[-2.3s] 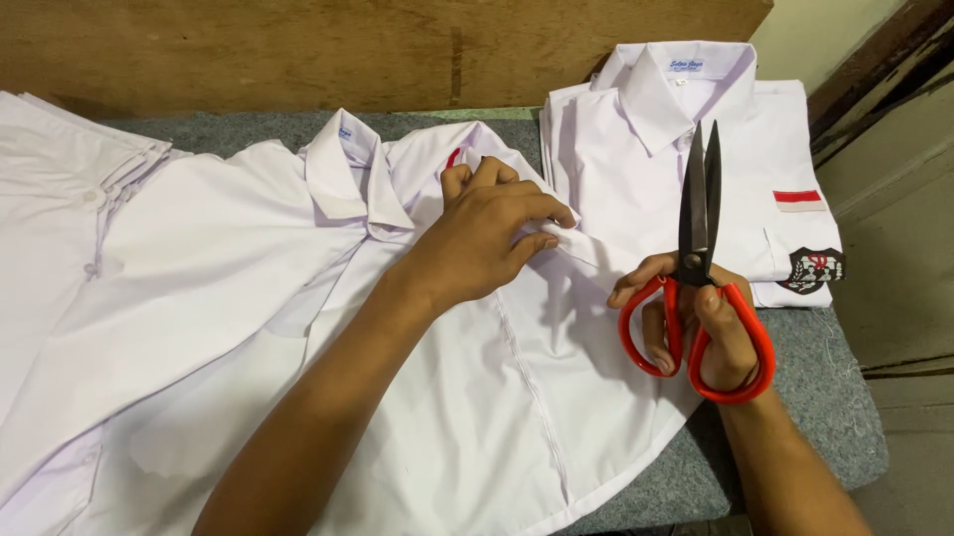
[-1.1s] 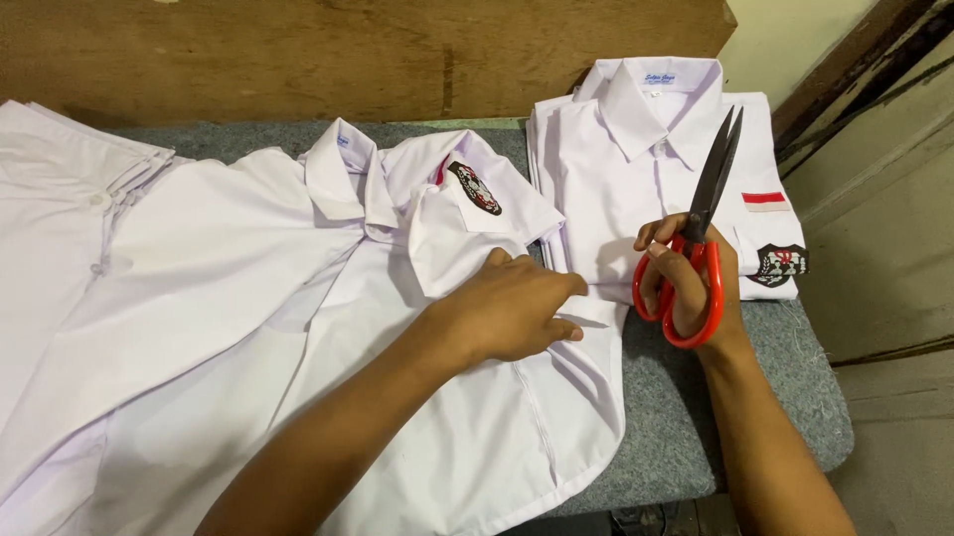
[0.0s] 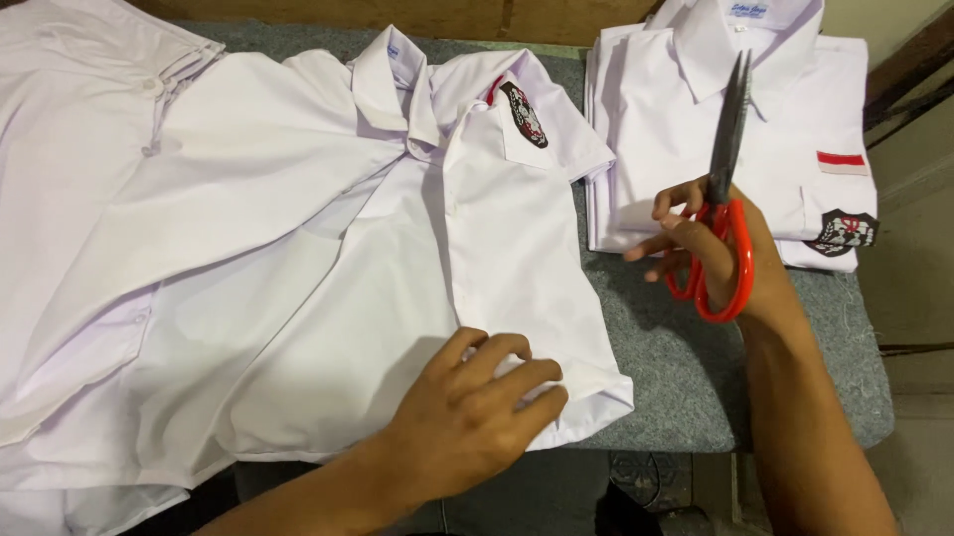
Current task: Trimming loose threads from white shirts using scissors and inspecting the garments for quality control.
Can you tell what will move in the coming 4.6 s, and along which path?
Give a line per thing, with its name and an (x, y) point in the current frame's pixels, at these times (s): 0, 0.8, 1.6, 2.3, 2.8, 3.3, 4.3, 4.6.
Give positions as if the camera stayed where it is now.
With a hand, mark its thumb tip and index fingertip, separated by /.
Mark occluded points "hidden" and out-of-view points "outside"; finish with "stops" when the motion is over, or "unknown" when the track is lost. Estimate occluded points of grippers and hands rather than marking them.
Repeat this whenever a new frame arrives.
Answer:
red-handled scissors: (717, 201) (706, 404) (828, 376) (674, 383) (539, 319) stops
white long-sleeved shirt: (380, 275) (354, 291) (417, 283) (427, 272) (417, 270) (413, 270) (424, 279) (423, 275)
left hand: (543, 386)/(543, 394) (523, 374)/(529, 359) (636, 324)/(726, 302) (360, 198)/(346, 133) (402, 149)/(399, 128) (409, 149)/(409, 143) (410, 170)/(411, 169) (407, 171)/(421, 174)
right hand: (664, 223)/(695, 223) (638, 405)/(669, 414) (766, 367)/(773, 387) (656, 413)/(671, 358) (542, 335)/(533, 277) (435, 142)/(440, 136) (438, 170)/(442, 189) (431, 166)/(431, 177)

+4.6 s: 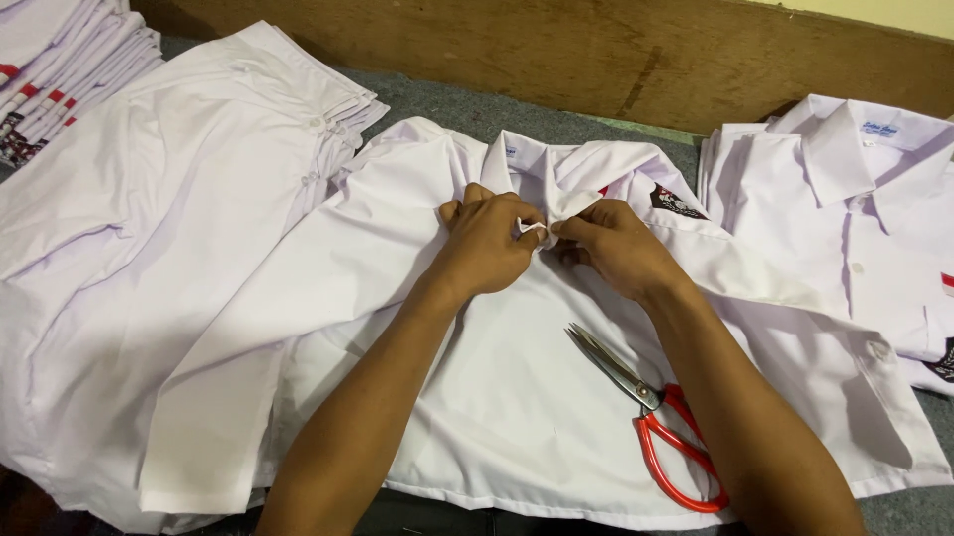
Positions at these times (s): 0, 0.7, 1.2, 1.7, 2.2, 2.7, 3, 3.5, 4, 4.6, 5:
left hand: (537, 233)/(545, 237) (535, 226)/(535, 228) (531, 229)/(535, 227) (531, 244)/(533, 238) (534, 246)/(545, 241) (537, 241)/(550, 234) (537, 236)/(551, 236) (532, 230)/(539, 233) (530, 225)/(539, 225) (525, 252)/(535, 241) (531, 244)/(528, 239)
right hand: (553, 230)/(549, 238) (548, 221)/(547, 228) (549, 222)/(546, 227) (551, 245)/(559, 253) (557, 239)/(552, 233) (556, 234)/(552, 220) (552, 235)/(550, 226) (550, 229)/(547, 224) (558, 231)/(572, 150) (543, 258)/(545, 243) (543, 249)/(543, 229)

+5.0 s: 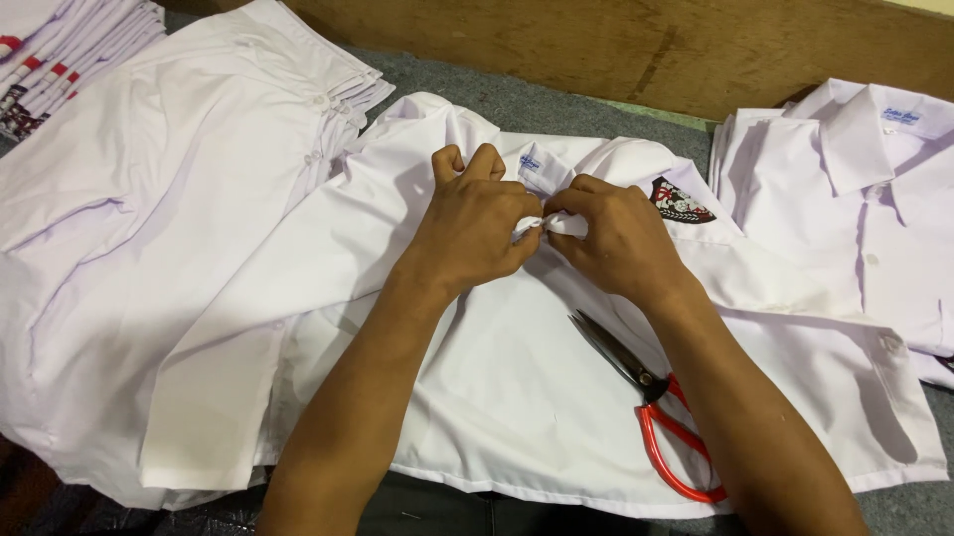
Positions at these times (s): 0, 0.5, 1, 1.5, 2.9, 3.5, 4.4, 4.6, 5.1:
red-handled scissors: (653, 387) (653, 387) (653, 387) (653, 387) (653, 387) (660, 390) (670, 484) (734, 504) (875, 462)
white long-sleeved shirt: (529, 313) (529, 315) (525, 309) (540, 294) (547, 306) (561, 310) (565, 335) (511, 350) (505, 348)
left hand: (538, 229)/(534, 223) (530, 227)/(533, 220) (503, 194)/(491, 160) (413, 150)/(409, 85) (465, 180)/(480, 144) (465, 172)/(480, 123) (431, 439)/(473, 432) (353, 441)/(377, 420) (573, 416)/(622, 402)
right hand: (549, 234)/(550, 214) (543, 242)/(555, 220) (610, 209)/(595, 187) (798, 160)/(717, 124) (785, 266)/(785, 234) (678, 458)/(687, 392) outside/(707, 482) outside/(773, 509) (841, 515)/(872, 444)

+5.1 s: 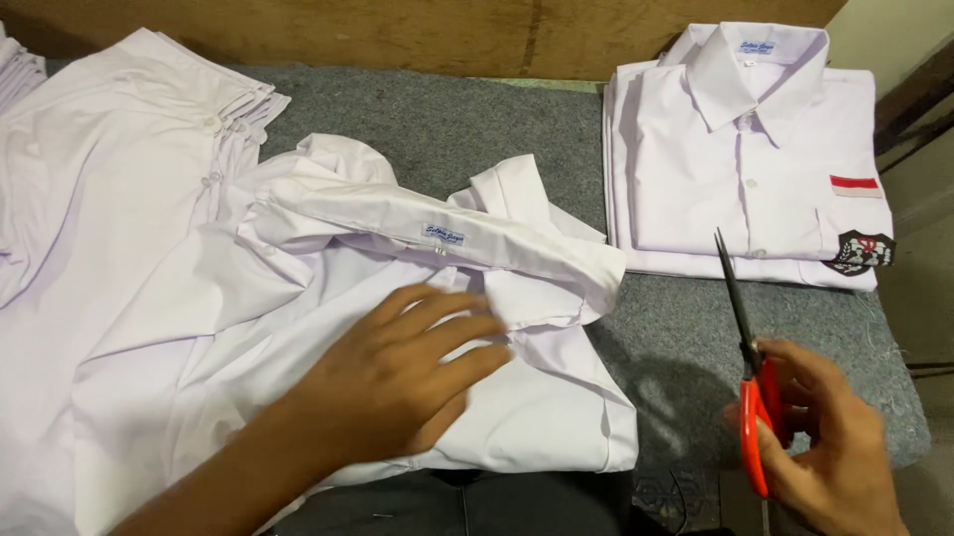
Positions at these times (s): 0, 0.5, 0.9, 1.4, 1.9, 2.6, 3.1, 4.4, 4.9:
red-handled scissors: (751, 362) (724, 398) (685, 380) (682, 375) (671, 365) (663, 354) (664, 354) (748, 382) (748, 382)
white long-sleeved shirt: (388, 320) (413, 323) (413, 317) (414, 317) (413, 319) (416, 317) (415, 317) (432, 310) (432, 307)
left hand: (464, 373)/(505, 350) (587, 298)/(603, 287) (587, 280)/(586, 291) (589, 318)/(573, 307) (583, 315)/(571, 312) (583, 317)/(576, 312) (585, 317)/(574, 312) (542, 108)/(545, 115) (538, 138)/(581, 96)
right hand: (745, 419)/(760, 349) (724, 435)/(740, 389) (702, 427)/(704, 375) (704, 417)/(700, 369) (680, 398)/(691, 356) (678, 392)/(678, 347) (681, 388)/(681, 347) (679, 462)/(671, 461) (669, 476)/(671, 455)

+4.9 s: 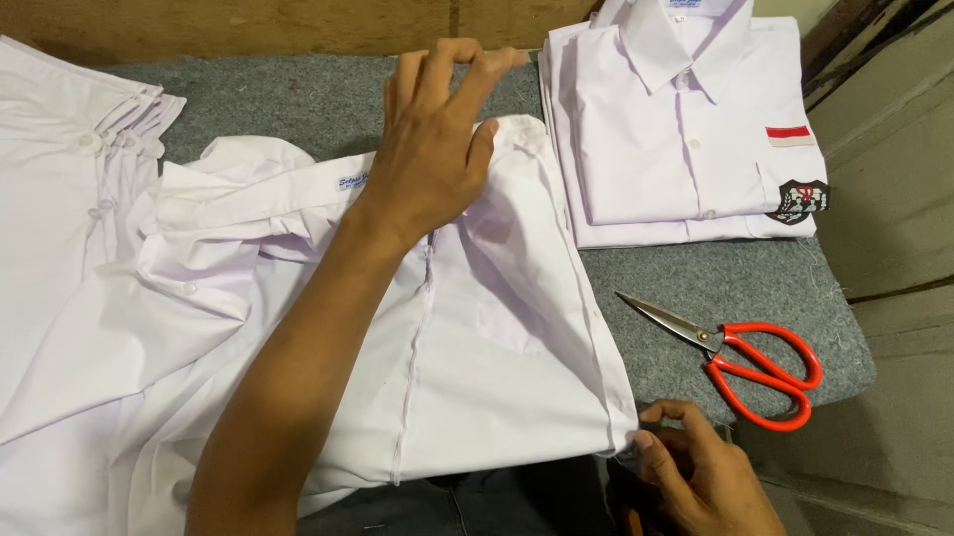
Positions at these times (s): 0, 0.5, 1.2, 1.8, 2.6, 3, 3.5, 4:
red-handled scissors: (711, 342) (709, 344) (704, 349) (659, 339) (618, 298) (609, 285) (608, 287) (610, 295)
left hand: (478, 127)/(518, 77) (530, 287)/(548, 197) (526, 266)/(532, 201) (525, 257)/(532, 242) (510, 231)/(517, 243) (510, 221)/(515, 236) stops
right hand: (649, 442)/(648, 421) (709, 399)/(711, 373) (740, 410)/(747, 351) (661, 404)/(673, 339) (640, 331)/(624, 287) (631, 319)/(611, 278) (630, 319)/(610, 280) (631, 332)/(615, 292)

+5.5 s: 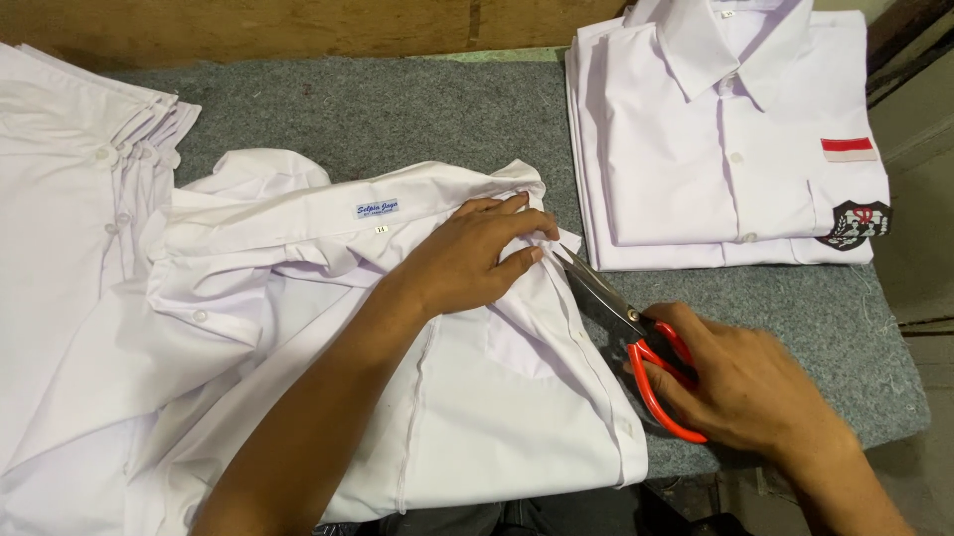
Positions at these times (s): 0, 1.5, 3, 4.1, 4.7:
red-handled scissors: (635, 323) (634, 324) (626, 322) (645, 336) (725, 341)
left hand: (538, 251)/(553, 243) (545, 264)/(560, 252) (555, 275)/(548, 261) (546, 259)/(554, 262) (532, 199)/(533, 209)
right hand: (640, 369)/(649, 328) (648, 378)/(651, 323) (642, 371)/(642, 314) (653, 388)/(661, 340) (723, 388)/(741, 336)

